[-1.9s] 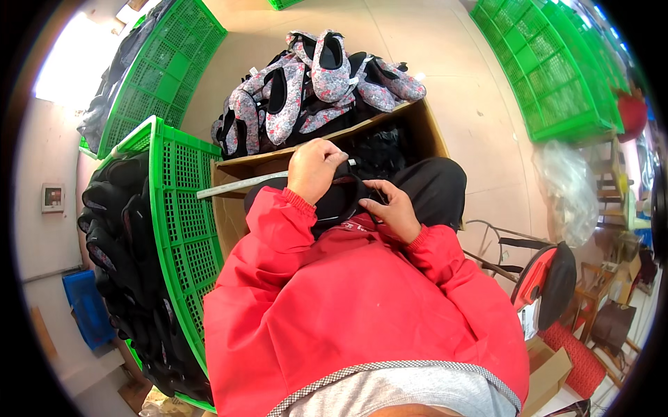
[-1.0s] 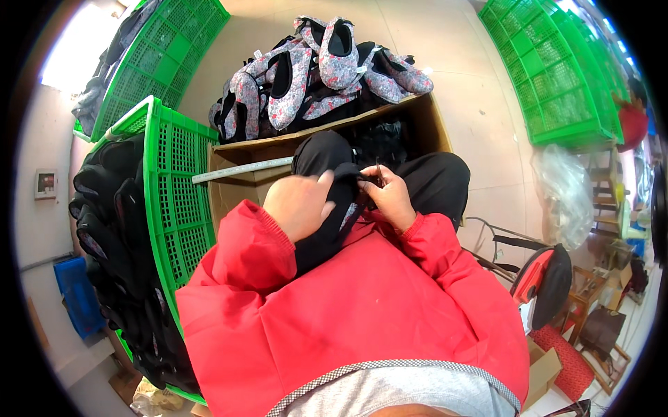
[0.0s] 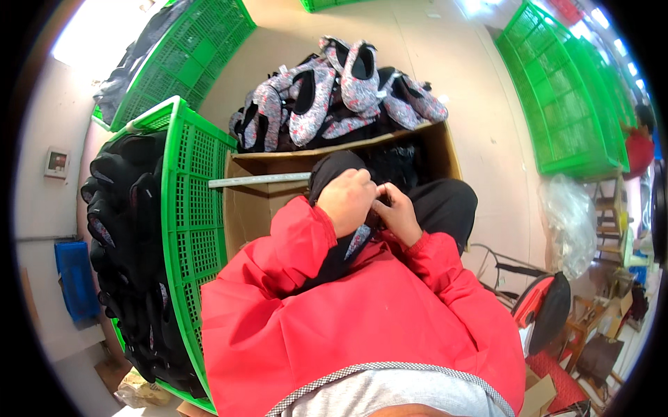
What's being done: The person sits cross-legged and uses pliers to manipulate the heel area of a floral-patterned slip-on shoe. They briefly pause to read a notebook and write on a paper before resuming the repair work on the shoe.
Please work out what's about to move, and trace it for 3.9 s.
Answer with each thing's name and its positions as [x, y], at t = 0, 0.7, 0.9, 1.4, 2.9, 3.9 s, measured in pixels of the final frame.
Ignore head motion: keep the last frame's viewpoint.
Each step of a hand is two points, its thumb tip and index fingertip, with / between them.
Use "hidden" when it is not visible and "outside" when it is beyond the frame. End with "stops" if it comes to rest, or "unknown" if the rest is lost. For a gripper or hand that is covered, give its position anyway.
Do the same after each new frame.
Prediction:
black slip-on shoe: [344, 248] [358, 222] [371, 225] [374, 210] [83, 233] [112, 174]
small dark scissors: [382, 197] [433, 182] [428, 180] [435, 180] [406, 200] [403, 199]
left hand: [371, 201]/[368, 198] [331, 252]/[329, 223] [337, 253]/[338, 223] [337, 242]/[340, 229] [105, 254]/[85, 253] [321, 118]/[310, 106]
right hand: [370, 202]/[375, 196] [421, 176]/[417, 174] [422, 176]/[411, 179] [424, 174]/[415, 186] [409, 189]/[405, 188] [395, 201]/[387, 198]

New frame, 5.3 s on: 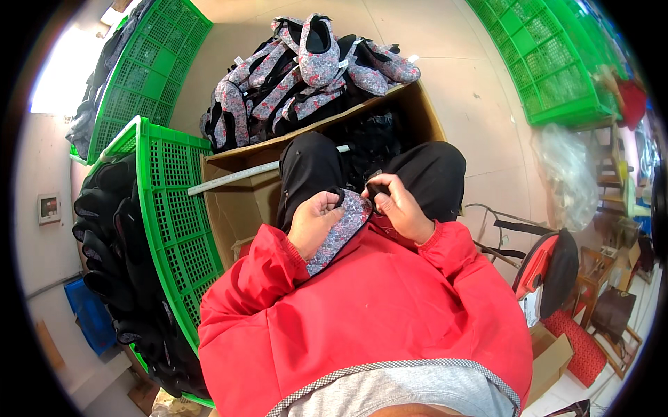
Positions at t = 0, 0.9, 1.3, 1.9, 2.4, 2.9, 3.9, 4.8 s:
floral slip-on shoe with black lining: [338, 229] [338, 235] [354, 220] [300, 192] [294, 192] [283, 189] [290, 192] [292, 189]
small dark scissors: [376, 188] [366, 190] [382, 179] [373, 183] [364, 189] [378, 192] [379, 190] [382, 219]
left hand: [343, 212]/[343, 202] [350, 212]/[349, 203] [350, 227]/[348, 206] [344, 225]/[358, 211] [345, 227]/[357, 214] [340, 208]/[346, 194] [348, 199]/[345, 196] [353, 196]/[352, 192]
right hand: [375, 199]/[371, 178] [359, 206]/[358, 194] [380, 190]/[375, 172] [375, 213]/[364, 196] [367, 199]/[360, 186] [359, 208]/[358, 195] [387, 183]/[379, 186] [375, 198]/[371, 202]

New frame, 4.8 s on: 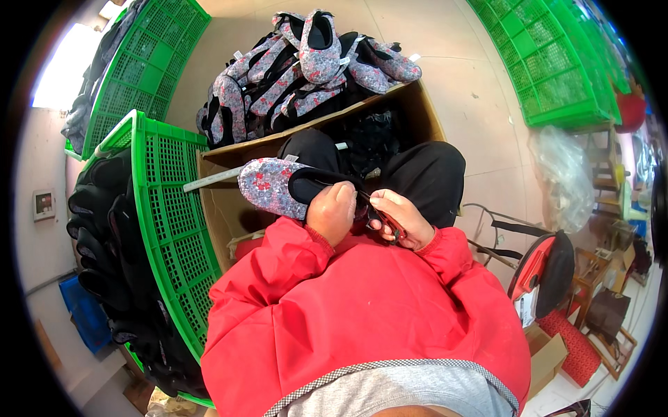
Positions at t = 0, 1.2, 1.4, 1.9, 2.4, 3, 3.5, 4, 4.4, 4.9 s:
floral slip-on shoe with black lining: [292, 188] [269, 176] [335, 204] [329, 201] [328, 198] [327, 191] [320, 189] [323, 192] [321, 195] [337, 193]
small dark scissors: [382, 219] [395, 204] [394, 207] [394, 211] [389, 201] [390, 189] [380, 170] [381, 168] [383, 168] [398, 146]
left hand: [353, 195]/[352, 191] [352, 159]/[357, 152] [343, 142]/[346, 138] [321, 182]/[324, 178] [319, 179]/[316, 176] [312, 176]/[312, 174] [315, 170]/[329, 164] [322, 175]/[320, 171] [332, 128]/[333, 126] [354, 163]/[376, 119]
right hand: [376, 198]/[371, 202] [381, 210]/[379, 202] [384, 210]/[382, 212] [380, 212]/[383, 219] [377, 201]/[376, 207] [380, 188]/[376, 176] [364, 172]/[364, 157] [365, 172]/[366, 155] [367, 172]/[368, 154] [385, 153]/[382, 131]

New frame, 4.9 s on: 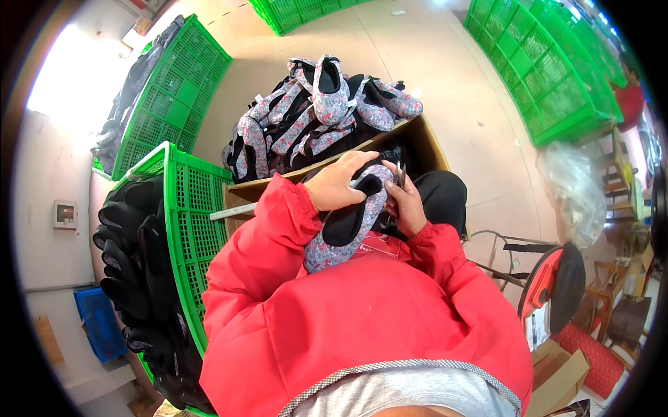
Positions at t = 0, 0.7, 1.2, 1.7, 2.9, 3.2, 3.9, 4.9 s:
floral slip-on shoe with black lining: [347, 221] [357, 211] [360, 235] [365, 232] [331, 211] [331, 210] [336, 230] [333, 225]
small dark scissors: [400, 177] [382, 163] [380, 190] [377, 192] [362, 182] [351, 183] [355, 165] [338, 184]
left hand: [360, 193]/[377, 154] [350, 175]/[354, 147] [356, 214]/[356, 206] [348, 208]/[373, 209] [348, 216]/[348, 210] [350, 217]/[351, 212] [335, 188]/[328, 186] [324, 171]/[324, 174]
right hand: [388, 184]/[385, 164] [375, 176]/[376, 153] [384, 209]/[371, 204] [367, 206]/[368, 208] [351, 188]/[349, 181] [349, 190]/[352, 185] [342, 177]/[345, 180] [346, 189]/[348, 178]

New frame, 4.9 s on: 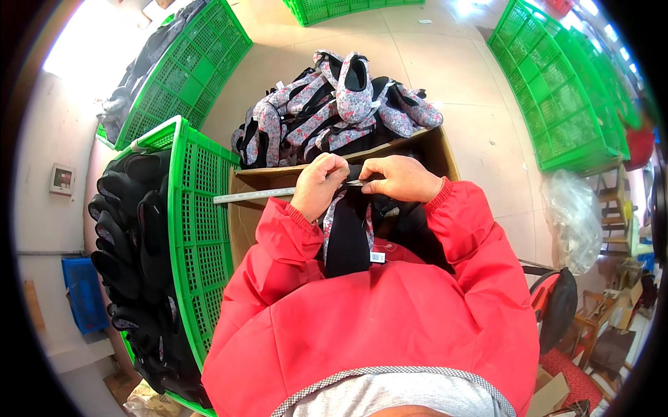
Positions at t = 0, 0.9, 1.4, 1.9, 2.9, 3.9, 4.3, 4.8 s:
floral slip-on shoe with black lining: [348, 224] [356, 231] [359, 231] [348, 230] [317, 195] [324, 203] stops
small dark scissors: [358, 183] [386, 210] [388, 207] [389, 208] [377, 202] [379, 196] [391, 183] [387, 201]
left hand: [345, 169]/[345, 171] [358, 226]/[355, 212] [359, 217]/[359, 215] [263, 227]/[263, 220] [291, 184]/[294, 185] [345, 210]/[336, 197] stops
right hand: [366, 190]/[368, 179] [370, 217]/[372, 211] [374, 215]/[376, 213] [375, 216]/[378, 212] [362, 230]/[362, 205] [364, 197]/[371, 196] [377, 184]/[375, 188] [384, 208]/[386, 197]

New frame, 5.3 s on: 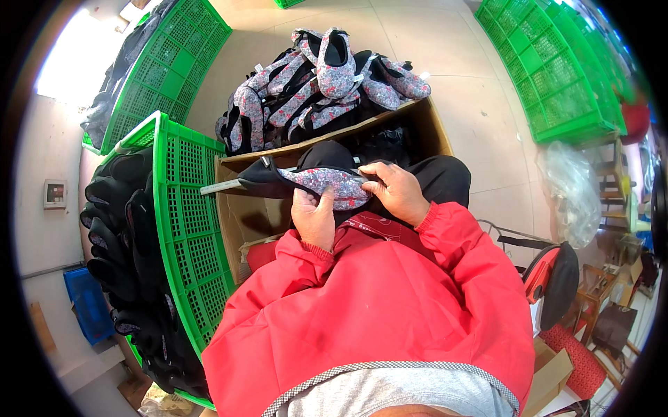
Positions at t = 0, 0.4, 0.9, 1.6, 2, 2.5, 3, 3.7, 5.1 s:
floral slip-on shoe with black lining: [311, 183] [311, 182] [311, 183] [312, 185] [382, 145] [359, 178] [330, 185] stops
small dark scissors: [366, 175] [364, 174] [372, 176] [364, 166] [416, 143] hidden hidden [338, 146] [352, 163]
left hand: [330, 186]/[319, 175] [330, 186]/[319, 175] [331, 187]/[321, 178] [331, 188]/[321, 180] [365, 142]/[376, 133] [339, 178]/[352, 180] [312, 173]/[311, 178] [331, 203]/[323, 204] [333, 208]/[332, 188]
right hand: [365, 184]/[366, 171] [365, 179]/[365, 167] [356, 182]/[363, 176] [369, 191]/[365, 164] [395, 176]/[404, 147] [361, 207]/[364, 186] [328, 184]/[332, 175] [321, 167]/[325, 166] [342, 177]/[347, 165]

